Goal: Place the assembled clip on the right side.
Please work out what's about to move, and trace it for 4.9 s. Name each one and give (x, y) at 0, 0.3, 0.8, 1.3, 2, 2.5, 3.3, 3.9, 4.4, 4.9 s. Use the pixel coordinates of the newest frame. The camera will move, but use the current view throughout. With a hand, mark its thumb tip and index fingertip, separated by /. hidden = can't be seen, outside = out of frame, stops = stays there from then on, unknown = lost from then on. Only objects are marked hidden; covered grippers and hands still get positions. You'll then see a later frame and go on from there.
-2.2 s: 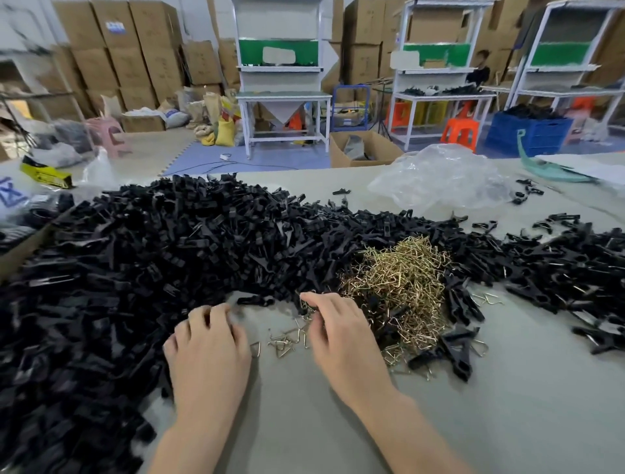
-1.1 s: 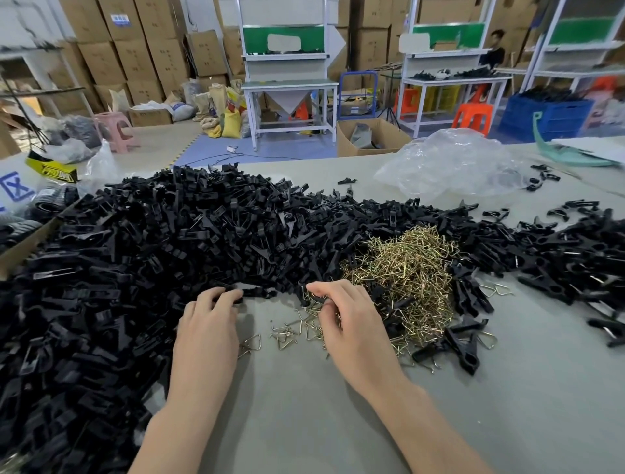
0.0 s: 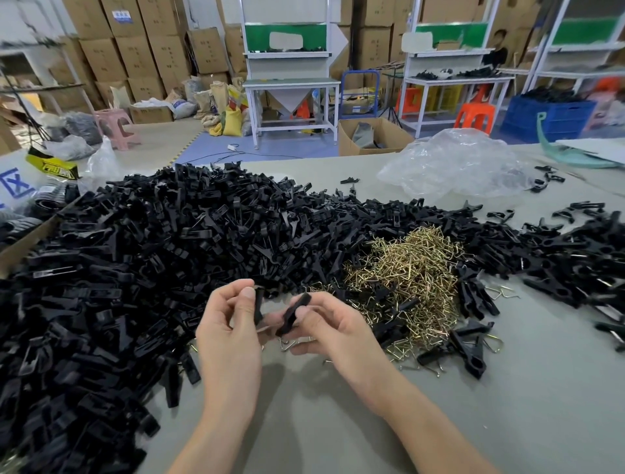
black plastic clip half: (293, 314) (316, 302) (318, 300) (316, 299) (321, 293) (338, 283) (320, 305) (305, 322) (301, 324) (307, 316)
black plastic clip half: (258, 305) (249, 320) (279, 291) (302, 296) (309, 292) (335, 279) (316, 296) (298, 311) stops
brass wire spring: hidden hidden hidden hidden hidden (286, 333) (295, 322) (292, 327) hidden hidden
left hand: (243, 290)/(253, 284) (230, 292)/(255, 299) (277, 300)/(283, 282) (292, 304)/(295, 291) (308, 313)/(308, 288) (289, 335)/(282, 316) (278, 304)/(287, 321) (286, 316)/(283, 338) (292, 310)/(313, 298) (289, 308)/(312, 291)
right hand: (297, 310)/(287, 307) (317, 305)/(303, 293) (312, 305)/(303, 294) (308, 308)/(301, 295) (317, 301)/(309, 286) (326, 296)/(326, 274) (319, 313)/(308, 283) (314, 325)/(300, 305) (318, 322)/(298, 302) (315, 322)/(307, 307)

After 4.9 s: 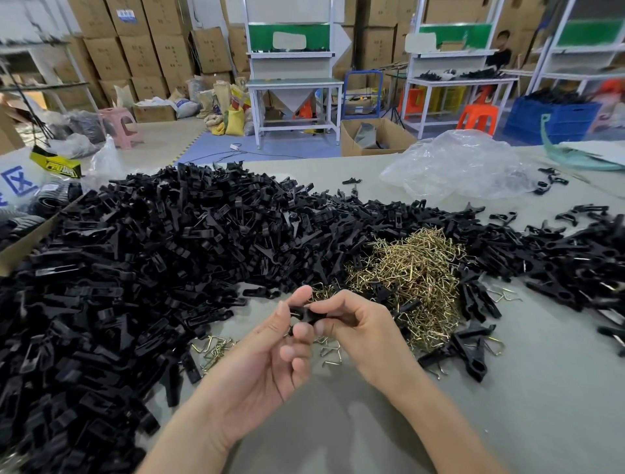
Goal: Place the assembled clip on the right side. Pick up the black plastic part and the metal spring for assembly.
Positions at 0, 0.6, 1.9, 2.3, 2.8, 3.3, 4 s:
black plastic clip half: hidden hidden hidden hidden (234, 281) (297, 298) (324, 287)
black plastic clip half: hidden hidden hidden hidden hidden (286, 295) (226, 284)
left hand: (290, 308)/(313, 292) (291, 310)/(302, 307) (277, 300)/(295, 297) (219, 325)/(198, 308) (237, 293)/(229, 269) (299, 308)/(291, 287) (228, 284)/(223, 276)
right hand: (315, 322)/(308, 307) (319, 318)/(321, 292) (502, 261)/(491, 248) (319, 309)/(305, 282) (331, 301)/(315, 278) (309, 302)/(294, 297) (340, 275)/(321, 283)

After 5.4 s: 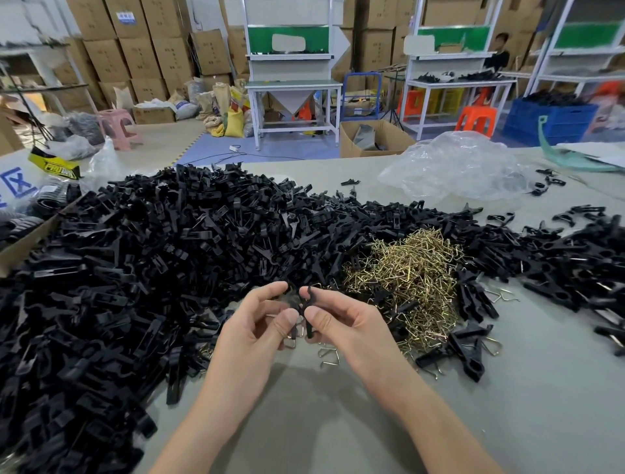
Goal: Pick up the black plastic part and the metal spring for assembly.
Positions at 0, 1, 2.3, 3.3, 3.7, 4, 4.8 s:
black plastic clip half: (292, 297) (307, 298) (310, 296) (302, 306) (302, 305) (301, 308) (297, 313)
left hand: (294, 312)/(290, 286) (273, 314)/(285, 307) (281, 310)/(295, 302) (287, 309)/(298, 316) (302, 318)/(315, 315) (313, 314)/(321, 296) (297, 305)/(305, 302)
right hand: (302, 311)/(296, 287) (317, 308)/(319, 291) (316, 308)/(314, 287) (309, 320)/(309, 299) (319, 310)/(309, 292) (322, 306)/(304, 293) (318, 311)/(301, 298)

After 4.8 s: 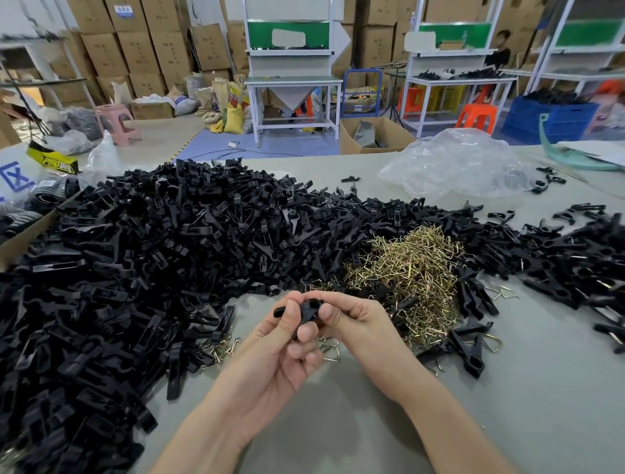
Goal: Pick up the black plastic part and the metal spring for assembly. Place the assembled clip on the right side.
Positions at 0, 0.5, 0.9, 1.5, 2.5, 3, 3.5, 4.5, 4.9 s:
black plastic clip half: (309, 313) (303, 308) (308, 307) (321, 293) hidden hidden hidden hidden hidden
black plastic clip half: (298, 309) (303, 299) (301, 298) (314, 294) hidden hidden hidden hidden hidden
black plastic clip half: hidden hidden hidden hidden hidden hidden (279, 298) (310, 306) (299, 300)
black plastic clip half: hidden hidden hidden hidden hidden hidden hidden (233, 292) (287, 295)
left hand: (298, 301)/(306, 298) (293, 296)/(316, 294) (296, 308)/(307, 307) (274, 296)/(290, 302) (257, 305)/(269, 304) (236, 319)/(222, 305) (282, 309)/(283, 290) (220, 286)/(227, 274) (279, 300)/(285, 285)
right hand: (319, 307)/(302, 294) (318, 307)/(307, 291) (319, 308)/(309, 291) (333, 298)/(330, 287) (309, 307)/(296, 284) (322, 299)/(305, 285) (298, 300)/(285, 289) (297, 305)/(291, 287) (289, 310)/(291, 281)

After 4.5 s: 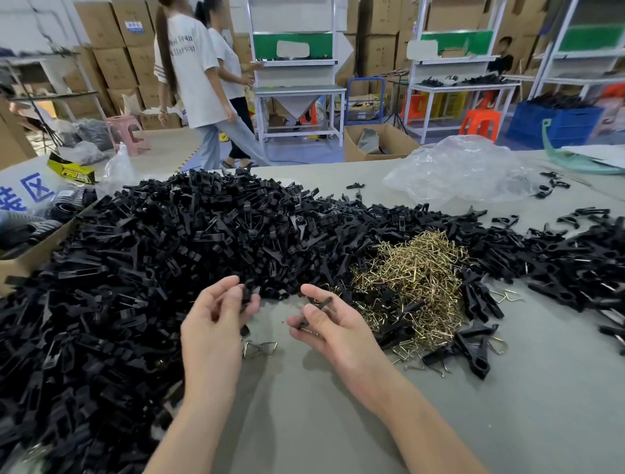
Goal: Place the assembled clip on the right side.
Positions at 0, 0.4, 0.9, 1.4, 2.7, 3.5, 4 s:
black plastic clip half: (317, 309) (307, 302) (314, 294) (316, 295) (316, 303) (321, 289) (325, 288)
black plastic clip half: (244, 295) (296, 297) (300, 298) (304, 300) (307, 310) (297, 298) (287, 312)
left hand: (232, 289)/(239, 278) (288, 302)/(294, 288) (292, 306)/(301, 289) (296, 309)/(308, 295) (302, 313)/(310, 301) (301, 313)/(306, 293) (292, 316)/(309, 302)
right hand: (305, 308)/(299, 290) (297, 312)/(300, 284) (303, 305)/(307, 274) (306, 307)/(311, 272) (320, 293)/(307, 282) (316, 301)/(311, 279) (318, 297)/(314, 275)

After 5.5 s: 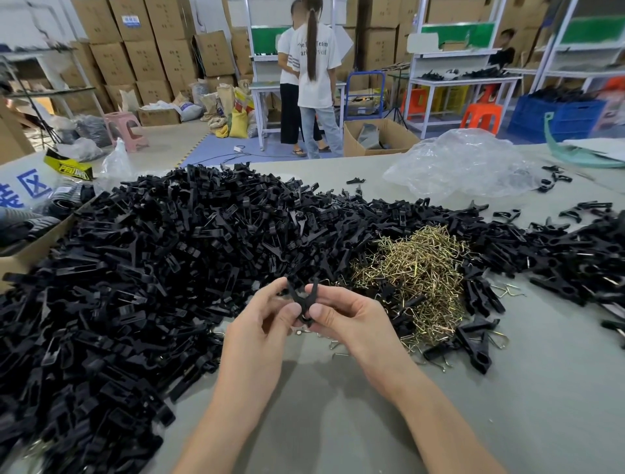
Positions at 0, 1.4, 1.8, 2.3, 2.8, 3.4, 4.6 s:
black plastic clip half: (311, 298) (318, 294) (304, 308) (303, 310) (305, 311) (304, 311) (296, 322)
black plastic clip half: (298, 298) (313, 291) (303, 298) (301, 299) (304, 299) (303, 300) (293, 313)
brass wire spring: hidden (280, 311) (266, 302) (276, 292) (287, 304) (288, 304) hidden
left hand: (293, 307)/(291, 283) (277, 310)/(286, 290) (260, 293)/(268, 291) (272, 297)/(284, 299) (281, 308)/(298, 307) (284, 309)/(301, 306) (285, 314)/(300, 297)
right hand: (306, 308)/(301, 286) (309, 309)/(310, 285) (300, 315)/(309, 298) (299, 317)/(308, 301) (306, 315)/(311, 302) (308, 317)/(310, 305) (307, 326)/(298, 310)

